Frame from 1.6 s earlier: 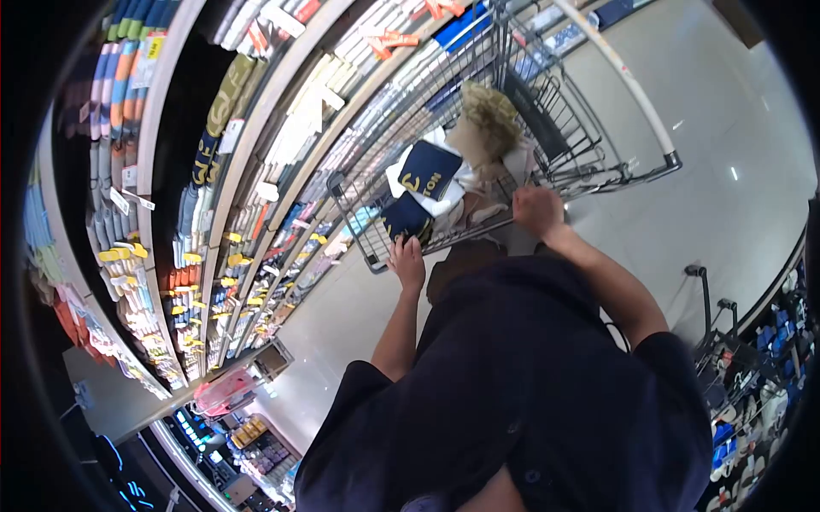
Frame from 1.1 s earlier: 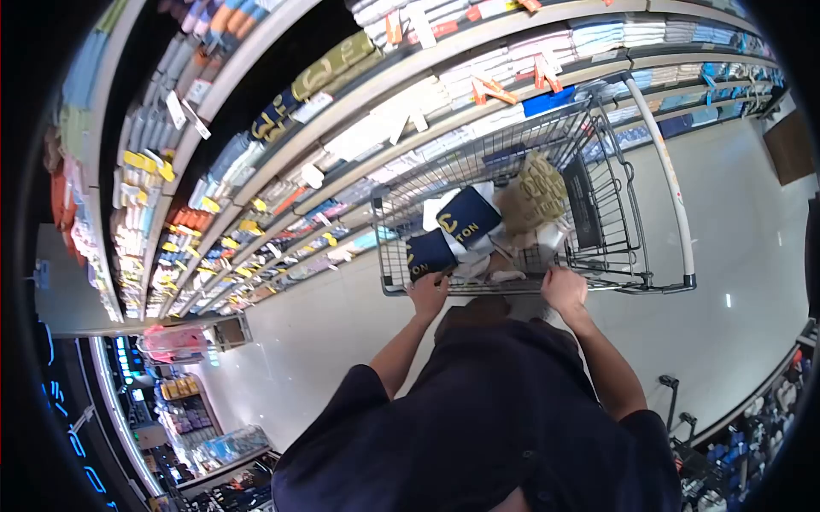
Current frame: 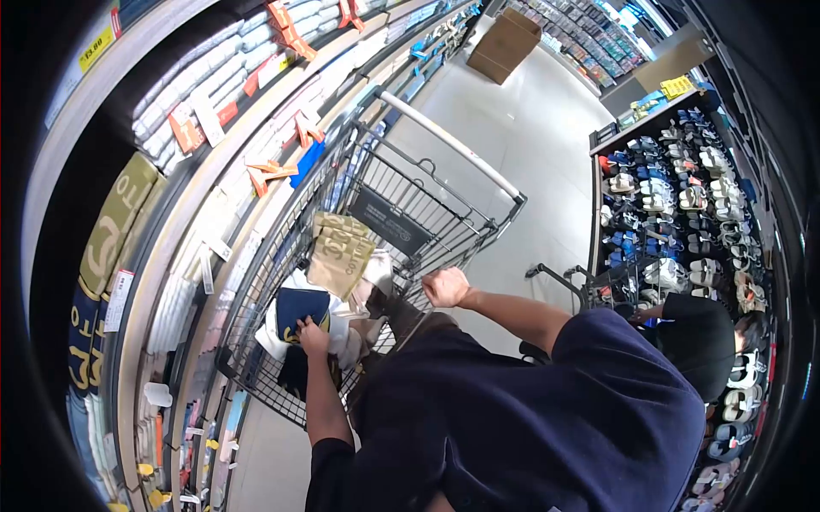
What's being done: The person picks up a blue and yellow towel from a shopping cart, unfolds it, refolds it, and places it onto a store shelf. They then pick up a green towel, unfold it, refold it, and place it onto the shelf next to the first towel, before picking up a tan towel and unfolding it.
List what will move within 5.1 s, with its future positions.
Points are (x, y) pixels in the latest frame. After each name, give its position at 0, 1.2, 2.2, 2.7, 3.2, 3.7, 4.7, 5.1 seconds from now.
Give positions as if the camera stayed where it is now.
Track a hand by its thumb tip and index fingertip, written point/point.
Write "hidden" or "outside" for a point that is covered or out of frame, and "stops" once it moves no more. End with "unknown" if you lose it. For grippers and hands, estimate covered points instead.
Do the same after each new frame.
navy and yellow COTTON towel: (302, 314) (312, 335) (315, 349) (313, 354) (317, 349) (328, 364) (314, 377) (311, 373)
left hand: (324, 325)/(307, 314) (299, 361)/(302, 357) (272, 384)/(263, 376) (259, 389)/(253, 386) (253, 394)/(250, 391) (266, 397)/(267, 392) (247, 406)/(243, 403) (244, 409)/(236, 407)
right hand: (428, 286)/(431, 286) (332, 274)/(319, 261) (363, 290)/(352, 283) (363, 273)/(366, 262) (369, 270)/(360, 251) (390, 301)/(376, 294) (397, 325)/(395, 319) (395, 310)/(391, 302)

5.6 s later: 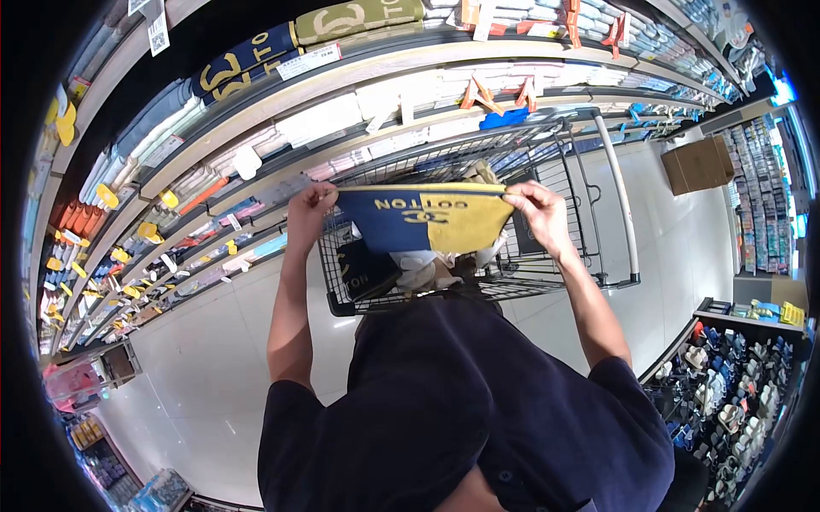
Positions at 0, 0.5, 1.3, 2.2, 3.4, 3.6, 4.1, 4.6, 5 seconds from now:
navy and yellow COTTON towel: (424, 216) (410, 234) (403, 249) (402, 254) (408, 192) (379, 196) (385, 223) (381, 206) (421, 190)
left hand: (332, 195)/(332, 189) (344, 279)/(347, 274) (353, 226)/(353, 222) (363, 236)/(360, 233) (353, 206)/(351, 201) (357, 222)/(372, 197) (368, 219)/(382, 192) (371, 204)/(391, 183) (466, 201)/(452, 158)
right hand: (509, 200)/(509, 195) (483, 283)/(480, 277) (444, 224)/(448, 223) (444, 231)/(444, 229) (454, 174)/(439, 154) (385, 250)/(354, 240) (351, 226)/(347, 207) (386, 181)/(394, 157) unknown

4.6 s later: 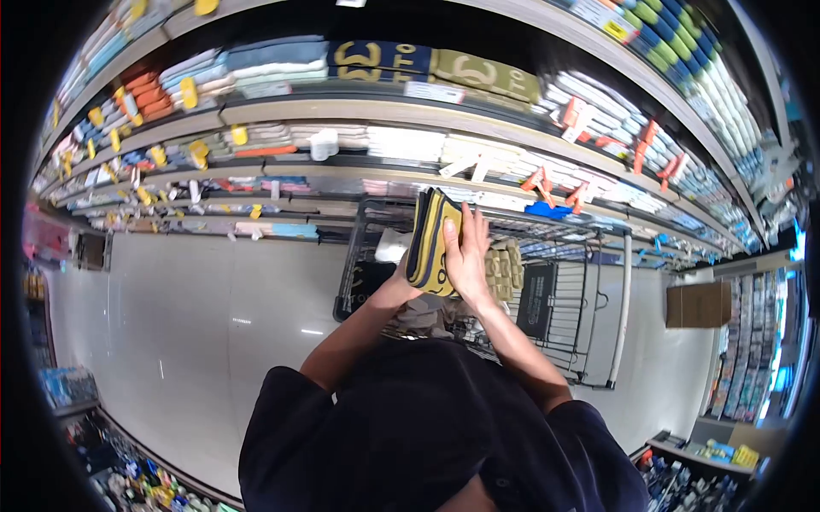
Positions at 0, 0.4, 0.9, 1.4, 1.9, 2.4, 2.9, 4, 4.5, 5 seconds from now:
navy and yellow COTTON towel: (433, 242) (475, 244) (465, 254) (415, 131) (383, 46) (389, 50) (380, 44) stops
navy and yellow COTTON towel: (369, 283) (369, 283) (369, 283) (369, 283) (369, 283) (369, 283) (369, 283) (428, 269) (449, 279) (456, 283)
left hand: (426, 236)/(448, 226) (509, 267)/(511, 228) (467, 237)/(453, 193) (387, 107)/(347, 62) (363, 2)/(354, 5) (379, 21)/(379, 10) (369, 120)/(376, 116) (402, 263)/(404, 258) (429, 262)/(428, 262) (451, 266)/(455, 262)

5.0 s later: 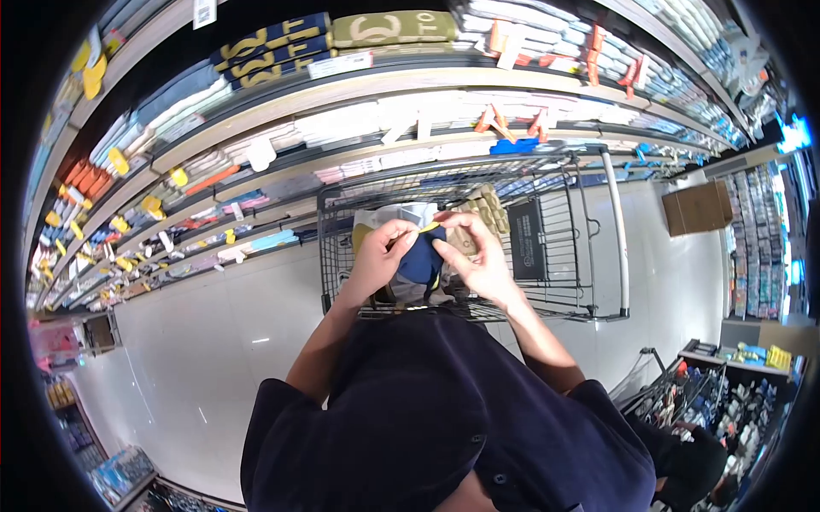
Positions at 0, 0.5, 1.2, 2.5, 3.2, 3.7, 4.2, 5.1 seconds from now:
navy and yellow COTTON towel: (415, 256) (430, 276) (401, 242) (371, 251) (452, 272) (467, 279) (464, 282) (447, 271)
left hand: (412, 236)/(417, 231) (415, 253)/(421, 249) (389, 247)/(392, 238) (388, 211)/(389, 194) (421, 272)/(437, 232) (442, 301)/(448, 281) (435, 292)/(442, 277) (393, 285)/(386, 279)
right hand: (440, 250)/(445, 227) outside/(408, 509) (407, 246)/(406, 197) (432, 281)/(428, 258) (478, 251)/(481, 226) (488, 266)/(488, 246) (485, 272)/(481, 265) (507, 258)/(509, 257)

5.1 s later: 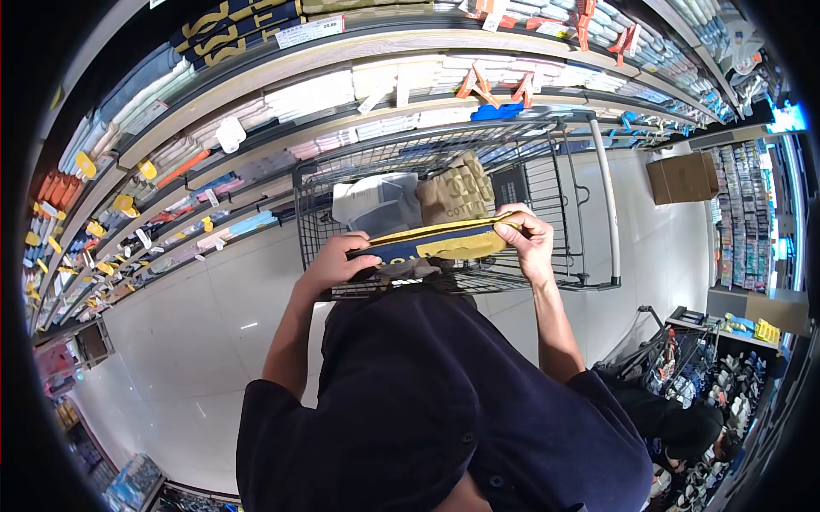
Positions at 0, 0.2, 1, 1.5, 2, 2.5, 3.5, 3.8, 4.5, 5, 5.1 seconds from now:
navy and yellow COTTON towel: (433, 244) (428, 242) (425, 236) (414, 216) (393, 226) (387, 228) (385, 224) (392, 217) (413, 199) (373, 217) (366, 214)
left hand: (377, 262)/(369, 257) (361, 254)/(353, 251) (345, 233)/(341, 234) (340, 195)/(336, 185) (341, 275)/(346, 269) (337, 241)/(338, 238) (344, 210)/(341, 208) (344, 211)/(336, 210) (345, 204)/(344, 195) (360, 224)/(371, 187) (358, 215)/(369, 178)
right hand: (497, 228)/(498, 227) (501, 224)/(502, 219) (506, 220)/(509, 216) (493, 192)/(500, 179) (461, 264)/(455, 259) (445, 238)/(443, 234) (424, 206)/(425, 204) (441, 199)/(440, 194) (471, 186)/(474, 175) (388, 294)/(364, 286) (379, 281)/(361, 269)

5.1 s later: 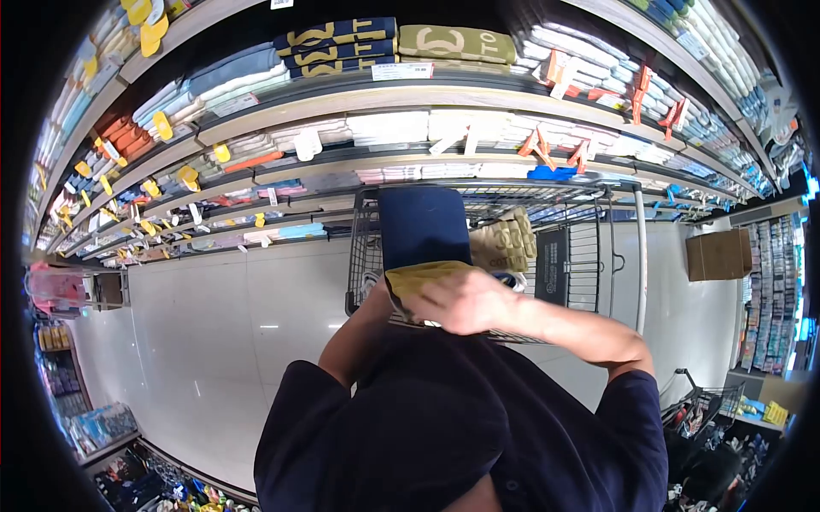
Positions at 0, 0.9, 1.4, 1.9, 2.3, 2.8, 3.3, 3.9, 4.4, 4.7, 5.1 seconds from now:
navy and yellow COTTON towel: (427, 246) (436, 250) (426, 240) (455, 214) (449, 230) (393, 153) (336, 25) stops
left hand: (419, 246)/(433, 215) (408, 277)/(415, 246) (424, 224)/(424, 199) (500, 239)/(500, 201) (478, 229)/(479, 186) (346, 132)/(305, 94) outside outside (265, 24)/(264, 28) (335, 208)/(339, 202) (421, 313)/(419, 310)
right hand: (427, 306)/(414, 293) (441, 470)/(446, 467) (528, 274)/(512, 257) (504, 210)/(482, 195) (488, 216)/(462, 201) (488, 103)/(434, 113) outside outside (433, 2)/outside (534, 216)/(533, 212) (553, 326)/(554, 318)

